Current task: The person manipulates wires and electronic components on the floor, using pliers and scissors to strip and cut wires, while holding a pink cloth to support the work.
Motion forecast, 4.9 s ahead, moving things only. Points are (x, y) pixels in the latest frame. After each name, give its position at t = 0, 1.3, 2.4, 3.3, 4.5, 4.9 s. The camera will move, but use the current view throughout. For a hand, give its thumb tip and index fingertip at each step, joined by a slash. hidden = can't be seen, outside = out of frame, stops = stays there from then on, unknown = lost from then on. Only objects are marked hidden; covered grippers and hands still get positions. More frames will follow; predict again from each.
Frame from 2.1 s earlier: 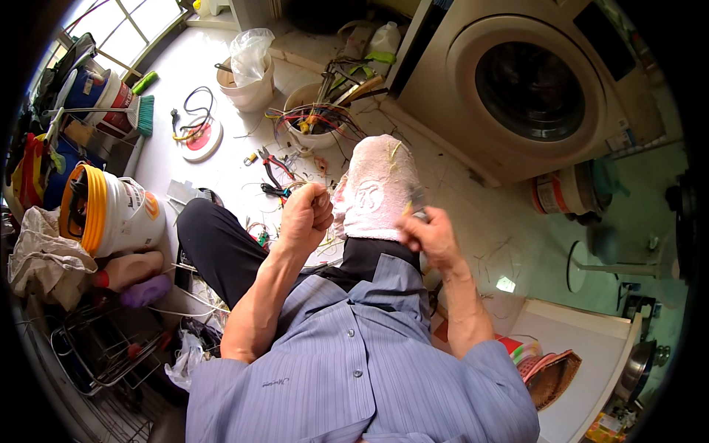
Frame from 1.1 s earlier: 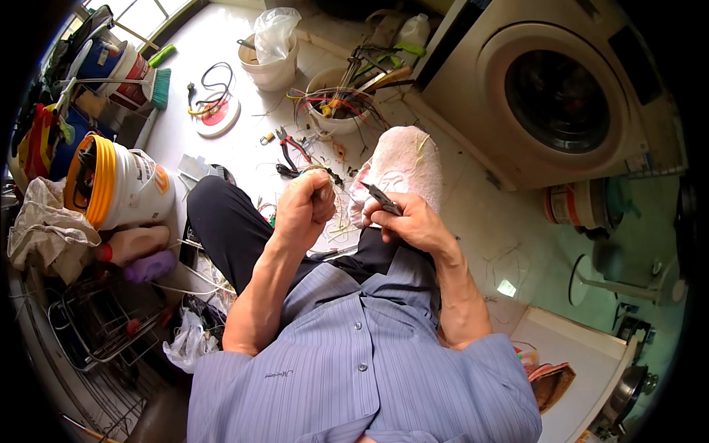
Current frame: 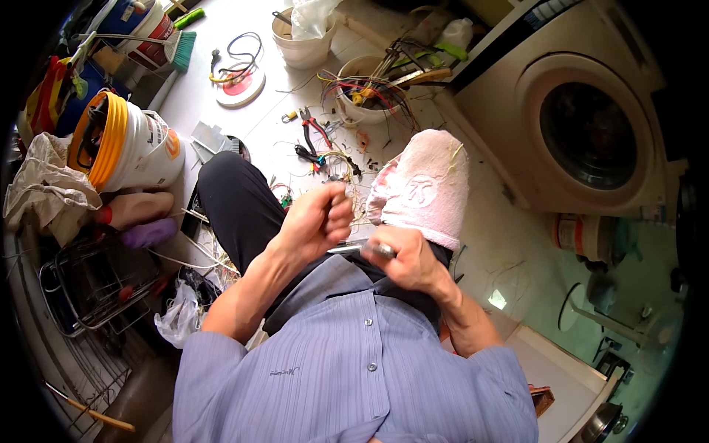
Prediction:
metal utility knife: (379, 250) (407, 216) (395, 210) (397, 212) (476, 227) hidden
thin yellowish wire: hidden (376, 227) (382, 215) (362, 218) (475, 217) hidden
left hand: (342, 185)/(328, 205) (333, 188)/(325, 212) (333, 189)/(323, 213) (314, 175)/(305, 203) (314, 154)/(305, 175) (322, 155)/(311, 175)
right hand: (367, 255)/(376, 252) (384, 227)/(376, 231) (379, 215)/(380, 217) (365, 227)/(362, 227) (467, 223)/(465, 229) (420, 273)/(419, 278)

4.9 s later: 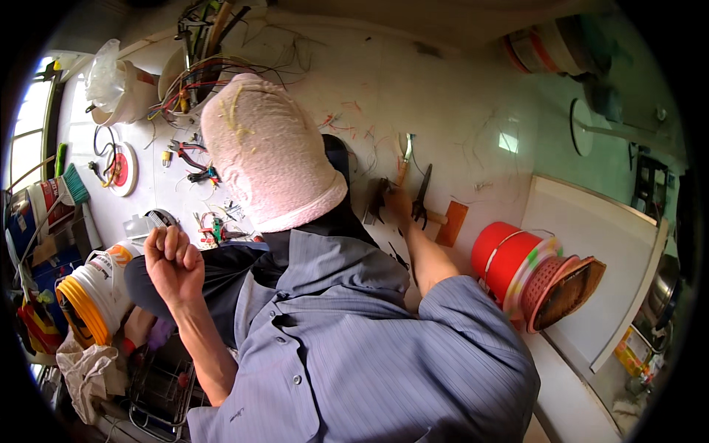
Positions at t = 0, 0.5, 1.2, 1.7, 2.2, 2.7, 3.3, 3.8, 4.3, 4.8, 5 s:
metal utility knife: hidden hidden hidden hidden hidden (198, 142) (164, 154) (177, 208) (185, 208) (196, 235) (202, 235)
red and black pliers: (186, 152) (186, 152) (186, 152) (186, 152) (186, 152) (181, 153) (124, 181) (143, 236) (148, 223) (158, 270) (164, 268)
left hand: (153, 229)/(161, 251) (156, 213)/(160, 238) (79, 222)/(88, 240) (72, 274)/(79, 283) (60, 275)/(70, 287) (62, 254)/(70, 264) (88, 203)/(94, 212) (138, 199)/(143, 203) (141, 200)/(148, 201) (110, 236)/(115, 242) (110, 238)/(116, 245)
right hand: (384, 191)/(389, 195) (400, 187)/(406, 189) (164, 99)/(164, 98) (266, 214)/(269, 212) (214, 162)/(214, 160) (204, 144)/(209, 138) (162, 173)/(168, 176) (172, 221)/(176, 218) (187, 228)/(179, 214) (205, 264)/(201, 254) (212, 264)/(204, 256)

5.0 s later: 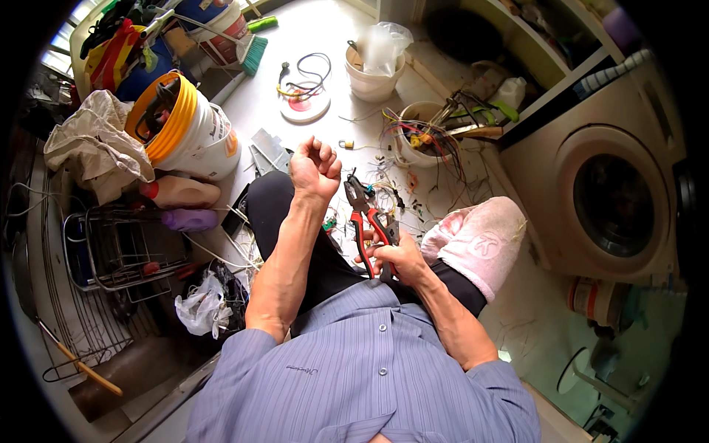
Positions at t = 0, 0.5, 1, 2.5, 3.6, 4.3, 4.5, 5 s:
red and black pliers: (364, 217) (370, 211) (375, 218) (362, 236) (363, 231) (369, 218) (389, 210) (383, 214)
left hand: (312, 135)/(315, 147) (332, 151)/(335, 163) (342, 170)/(337, 187) (344, 191)/(330, 208) (324, 193)/(317, 211) (314, 125)/(303, 144) (322, 104)/(315, 119) (319, 101)/(317, 112)
right hand: (377, 253)/(371, 241) (380, 241)/(374, 229) (370, 237)/(375, 245) (365, 254)/(375, 256) (364, 248)/(362, 253) (373, 236)/(366, 238) (381, 217)/(380, 226) (383, 232)/(396, 236)

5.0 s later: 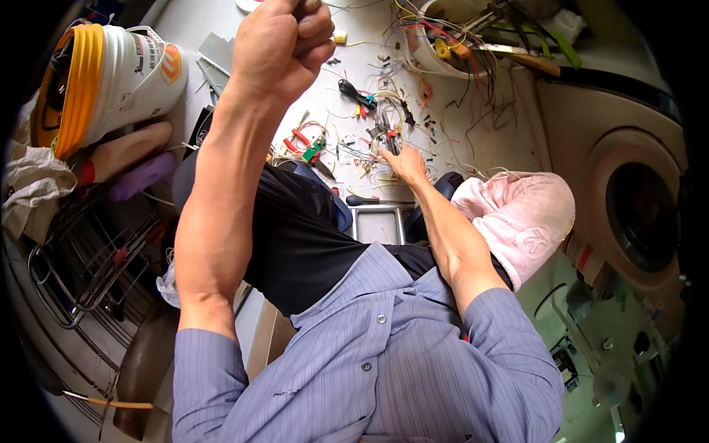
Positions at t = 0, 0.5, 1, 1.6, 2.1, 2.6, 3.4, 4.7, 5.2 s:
metal utility knife: (392, 145) (510, 43) hidden hidden hidden hidden hidden hidden hidden
large black scissors: hidden hidden (443, 271) (451, 262) (571, 281) (448, 237) (458, 221) (591, 234) (567, 290)
left hand: outside/(302, 9) outside/(314, 0) (291, 36)/(279, 50) (359, 36)/(346, 54) (384, 17)/(371, 48) (356, 27)/(347, 67) (361, 80)/(352, 114) (519, 215)/(528, 199) (523, 259)/(527, 245)
right hand: (386, 152)/(400, 155) (499, 49)/(497, 52) (463, 248)/(463, 249) (438, 264)/(436, 267) (537, 273)/(529, 261) (423, 240)/(414, 241) (435, 215)/(430, 224) (533, 214)/(549, 215) (533, 262)/(537, 266)

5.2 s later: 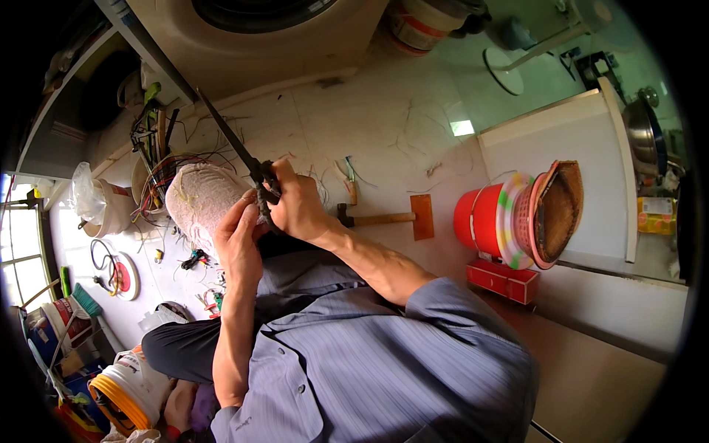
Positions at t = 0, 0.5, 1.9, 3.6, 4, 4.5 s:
metal utility knife: hidden hidden hidden hidden (246, 274) (239, 239)
large black scissors: (250, 164) (337, 152) (315, 180) (248, 233) stops
left hand: (249, 206)/(252, 190) (239, 203)/(242, 202) (214, 269)/(215, 272) (145, 303)/(140, 300) (152, 306)/(146, 303) (147, 309)/(140, 305)
right hand: (262, 188)/(274, 178) (331, 165)/(337, 159) (324, 189)/(327, 175) (249, 266)/(245, 265) (251, 265)/(253, 262) (242, 247)/(244, 246)

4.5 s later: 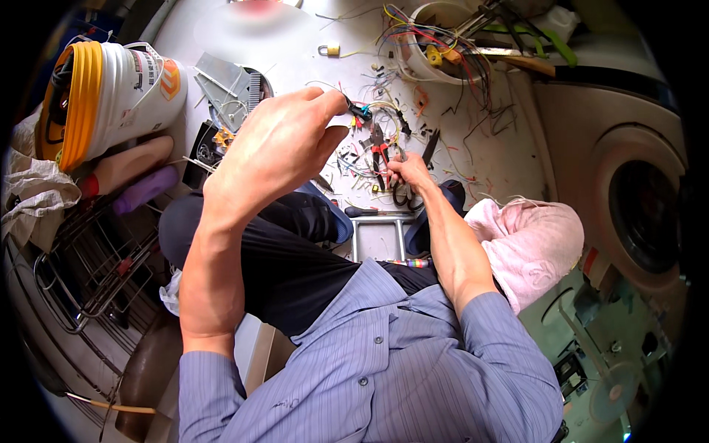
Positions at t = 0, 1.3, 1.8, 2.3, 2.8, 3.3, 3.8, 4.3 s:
metal utility knife: (398, 158) hidden (418, 140) (424, 125) (382, 134) (414, 137) (427, 163) (478, 177)
short orange wire: (420, 99) (420, 99) (420, 99) (417, 103) (377, 104) (414, 148) (450, 226) (512, 211)
left hand: (339, 132)/(335, 112) (342, 126)/(335, 109) (330, 135)/(326, 118) (345, 140)/(348, 122) (349, 117)/(332, 109) (371, 107)/(378, 102) (387, 148)/(387, 139) (412, 141)/(423, 144)
right hand: (389, 165)/(391, 166) (332, 162)/(327, 164) (414, 140)/(418, 139) (418, 127)/(420, 130) (384, 123)/(382, 124) (408, 137)/(406, 131) (420, 163)/(423, 153) (473, 153)/(466, 150)

